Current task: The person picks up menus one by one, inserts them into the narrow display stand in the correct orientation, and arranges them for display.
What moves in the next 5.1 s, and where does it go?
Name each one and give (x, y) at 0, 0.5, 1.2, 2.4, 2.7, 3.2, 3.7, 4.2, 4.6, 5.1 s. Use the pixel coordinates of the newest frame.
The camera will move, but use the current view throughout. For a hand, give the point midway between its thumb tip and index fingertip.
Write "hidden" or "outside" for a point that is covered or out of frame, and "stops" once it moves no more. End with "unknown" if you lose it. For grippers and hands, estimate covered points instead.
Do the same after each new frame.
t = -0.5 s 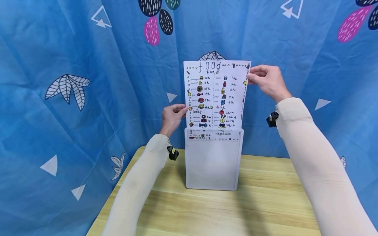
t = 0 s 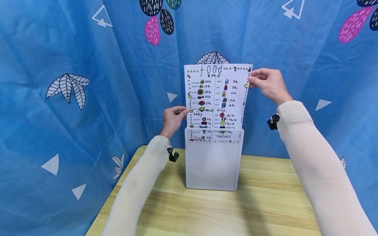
hand-drawn paper food menu: (216, 106) (216, 108) (216, 111) (216, 114) (216, 114) (216, 116) (215, 118) (215, 119) (215, 120) (215, 122)
left hand: (186, 110) (186, 112) (186, 114) (186, 116) (186, 117) (187, 119) (186, 114) stops
right hand: (247, 77) (247, 80) (247, 82) (247, 77) (247, 78) (247, 81) (246, 81) (245, 82) (246, 84) (245, 86)

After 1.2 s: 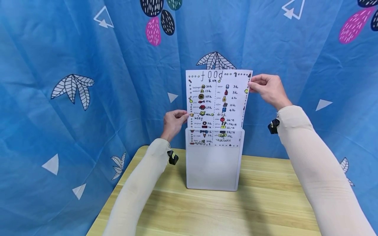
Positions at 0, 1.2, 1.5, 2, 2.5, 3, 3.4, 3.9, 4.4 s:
hand-drawn paper food menu: (216, 111) (216, 114) (216, 114) (216, 116) (215, 118) (215, 119) (215, 120) (215, 122) (214, 123)

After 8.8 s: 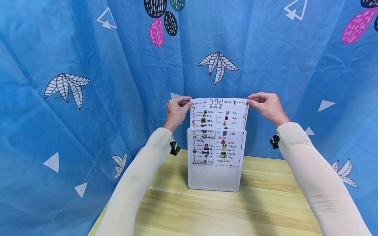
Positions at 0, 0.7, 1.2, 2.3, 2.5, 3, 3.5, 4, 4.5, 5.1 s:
hand-drawn paper food menu: (217, 134) (217, 137) (217, 138) (217, 141) (217, 142) (216, 143) (216, 145) (216, 146) stops
left hand: (189, 100) (188, 103) (189, 105) (188, 107) (188, 108) (188, 109) (188, 110) (188, 112) (188, 113) (188, 115)
right hand: (246, 100) (245, 102) (245, 104) (245, 107) (245, 108) (244, 109) (244, 111) (243, 112) (242, 114) (242, 116)

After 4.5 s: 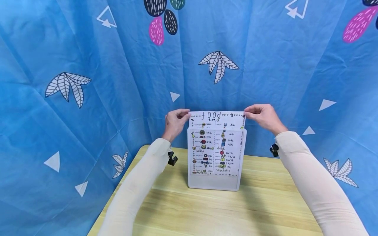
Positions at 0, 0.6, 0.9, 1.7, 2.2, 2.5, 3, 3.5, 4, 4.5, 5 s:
hand-drawn paper food menu: (216, 146) (215, 147) (216, 148) (216, 150) (216, 152) (216, 153) (216, 154) (216, 154) (216, 155) (216, 157) (216, 158)
left hand: (188, 112) (188, 114) (188, 115) (188, 118) (188, 119) (189, 120) (189, 121) (189, 118) (190, 119) (190, 122) (190, 123)
right hand: (242, 113) (242, 115) (242, 116) (241, 118) (241, 120) (241, 121) (242, 123) (242, 121) (242, 123) (242, 125) (243, 127)

